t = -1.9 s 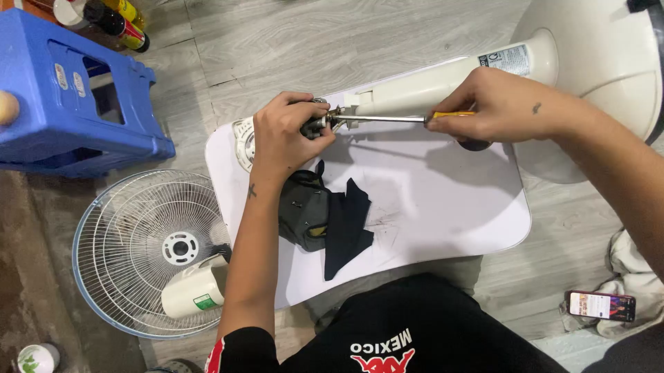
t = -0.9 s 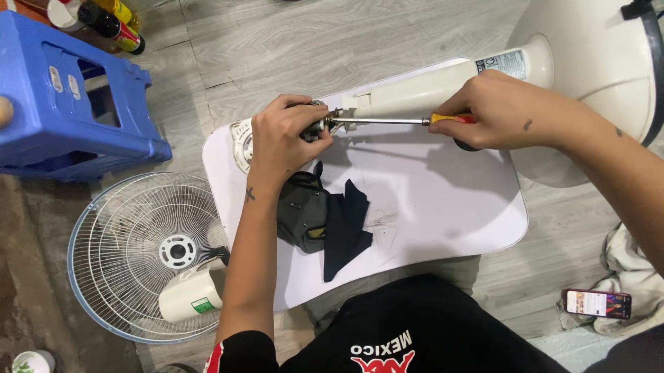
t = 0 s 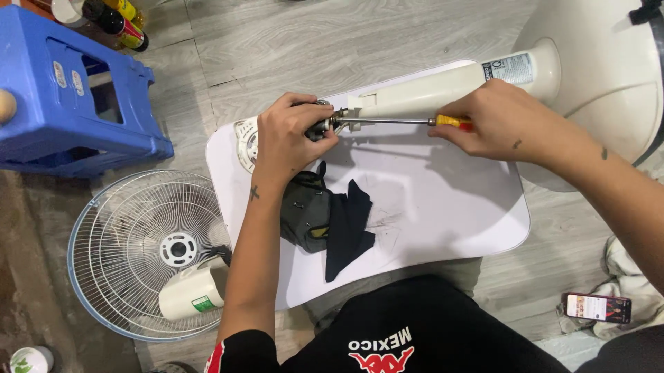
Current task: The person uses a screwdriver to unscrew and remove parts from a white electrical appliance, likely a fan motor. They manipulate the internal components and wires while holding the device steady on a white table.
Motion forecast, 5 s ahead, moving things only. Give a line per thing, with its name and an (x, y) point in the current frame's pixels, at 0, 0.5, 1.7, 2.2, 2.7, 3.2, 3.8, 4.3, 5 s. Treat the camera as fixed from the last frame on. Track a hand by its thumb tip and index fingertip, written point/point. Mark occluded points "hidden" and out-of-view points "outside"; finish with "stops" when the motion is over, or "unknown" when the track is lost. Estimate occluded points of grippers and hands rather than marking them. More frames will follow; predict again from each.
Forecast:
left hand: (326, 128)/(331, 109) (327, 129)/(332, 108) (326, 129)/(332, 108) (325, 129)/(331, 108) (324, 126)/(330, 107) (324, 124)/(329, 111) (330, 125)/(333, 111) (327, 124)/(332, 109) (280, 113)/(309, 87)
right hand: (439, 129)/(448, 123) (441, 130)/(456, 132) (447, 120)/(453, 104) (443, 130)/(445, 124) (438, 131)/(445, 107) (441, 132)/(449, 118) (448, 126)/(448, 119) (437, 136)/(454, 150) (447, 125)/(442, 102)

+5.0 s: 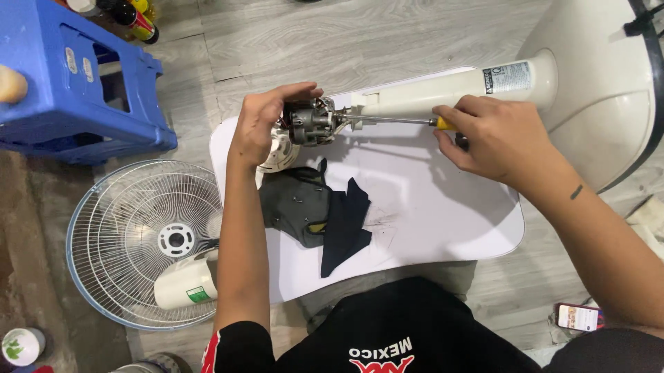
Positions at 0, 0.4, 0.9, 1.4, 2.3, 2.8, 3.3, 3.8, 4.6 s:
yellow and red screwdriver: (434, 122) (429, 119) (420, 125) (414, 121) (417, 114) (417, 117) (414, 117) stops
white fan stand with exposed motor: (510, 84) (504, 77) (498, 85) (490, 81) (491, 77) (493, 79) (491, 82) (489, 86) (489, 90)
left hand: (284, 108)/(313, 85) (276, 114)/(301, 101) (325, 124)/(315, 103) (333, 123)/(328, 108) (320, 100)/(323, 102) (319, 116)/(319, 103) stops
right hand: (445, 128)/(442, 107) (447, 128)/(450, 101) (474, 104)/(476, 90) (475, 124)/(510, 93) (471, 114)/(499, 94) (472, 116)/(487, 105) (468, 122)/(494, 105) (472, 125)/(497, 109) (466, 127)/(499, 110)

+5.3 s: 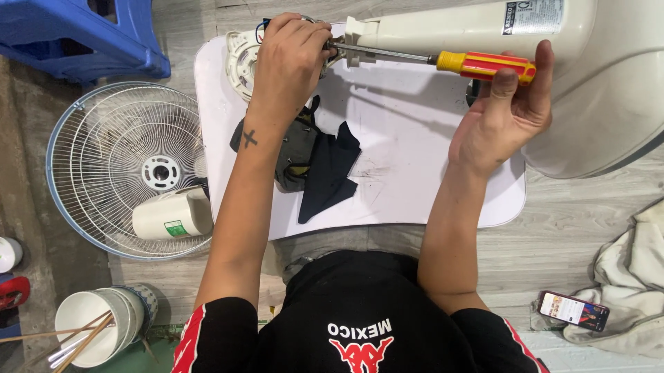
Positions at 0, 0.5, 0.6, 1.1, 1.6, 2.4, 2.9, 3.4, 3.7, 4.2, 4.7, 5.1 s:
white fan stand with exposed motor: (533, 29) (534, 31) (535, 30) (535, 30) (534, 32) (535, 31) (533, 35) (533, 35) (534, 41) (529, 41) stops
right hand: (505, 75)/(545, 52) (510, 87)/(536, 65) (504, 84)/(543, 64) (504, 82)/(535, 54) (494, 82)/(548, 58) (495, 78)/(540, 50) (484, 82)/(531, 56) (497, 93)/(549, 62) (488, 87)/(554, 64) (487, 86)/(534, 56) (487, 95)/(526, 72) (485, 88)/(536, 52)

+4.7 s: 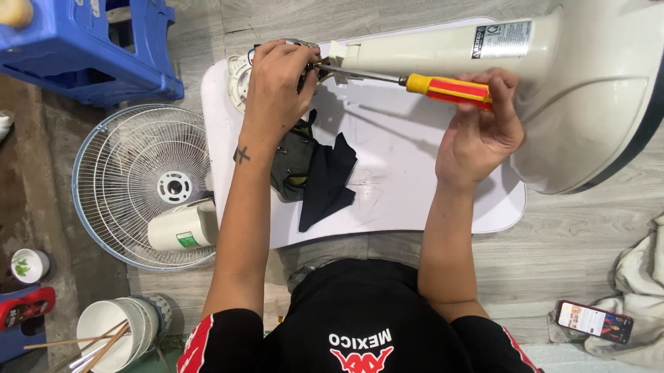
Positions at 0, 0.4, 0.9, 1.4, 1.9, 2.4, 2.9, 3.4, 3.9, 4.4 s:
yellow and red screwdriver: (404, 82) (407, 82) (406, 82) (410, 85) (420, 169) (416, 140) stops
left hand: (313, 70)/(317, 55) (316, 69)/(319, 57) (313, 69)/(317, 56) (317, 70)/(321, 57) (318, 67)/(318, 63) (318, 64)/(316, 60) (317, 67)/(317, 54) (310, 76)/(317, 55) (332, 72)/(335, 59) (361, 161)/(363, 159)
right hand: (461, 105)/(492, 83) (465, 98)/(507, 62) (458, 102)/(509, 63) (458, 113)/(513, 64) (410, 115)/(406, 117) (446, 77)/(456, 66) (439, 84)/(457, 67) (436, 83)/(451, 66) (434, 85)/(457, 68) (442, 83)/(466, 66)

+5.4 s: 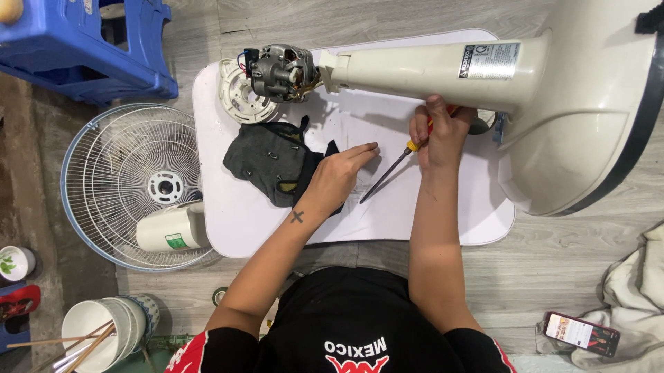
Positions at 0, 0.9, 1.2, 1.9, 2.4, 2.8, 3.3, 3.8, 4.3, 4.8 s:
yellow and red screwdriver: (408, 151) (409, 149) (408, 150) (399, 150) (383, 158) (389, 169) (388, 202) (406, 308) (454, 249) (426, 219)
white fan stand with exposed motor: (492, 75) (494, 73) (493, 71) (476, 72) (459, 93) (489, 113) (475, 133) (412, 136) (378, 123) (365, 123)
left hand: (358, 158)/(376, 154) (277, 143)/(279, 130) (267, 140)/(272, 135) (356, 74)/(373, 70) (349, 66)/(368, 61) (381, 62)/(386, 40) (386, 39)/outside (391, 70)/outside (386, 128)/(405, 47) (375, 105)/(390, 60)
right hand: (437, 95)/(462, 76) (439, 91)/(460, 77) (440, 90)/(462, 76) (420, 95)/(444, 75) (409, 110)/(414, 107) (425, 124)/(433, 123) (362, 192)/(368, 163) (376, 301)/(381, 304) (504, 219)/(525, 196) (458, 180)/(471, 162)

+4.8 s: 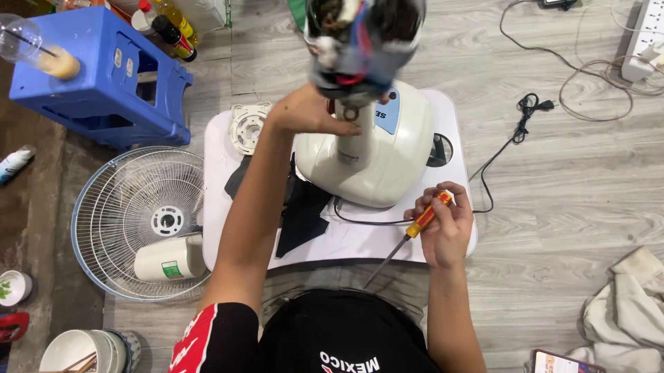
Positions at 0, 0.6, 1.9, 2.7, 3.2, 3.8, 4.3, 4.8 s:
yellow and red screwdriver: (408, 236) (415, 231) (461, 200) (494, 196) (497, 204) (504, 201) (501, 197) (499, 194)
white fan stand with exposed motor: (354, 145) (356, 150) (358, 155) (358, 159) (347, 156) stops
left hand: (361, 130)/(372, 99) (377, 122)/(382, 95) (400, 111)/(397, 98) (395, 114)/(400, 105) (389, 113)/(393, 106) (389, 112)/(390, 104) (394, 111)/(395, 98) (392, 106)/(395, 95)
right hand: (434, 200)/(443, 185) (453, 213)/(455, 200) (460, 248)/(470, 195) (566, 277)/(570, 260) (525, 287)/(587, 285) (552, 286)/(612, 292) (533, 256)/(588, 286) (533, 276)/(573, 274)

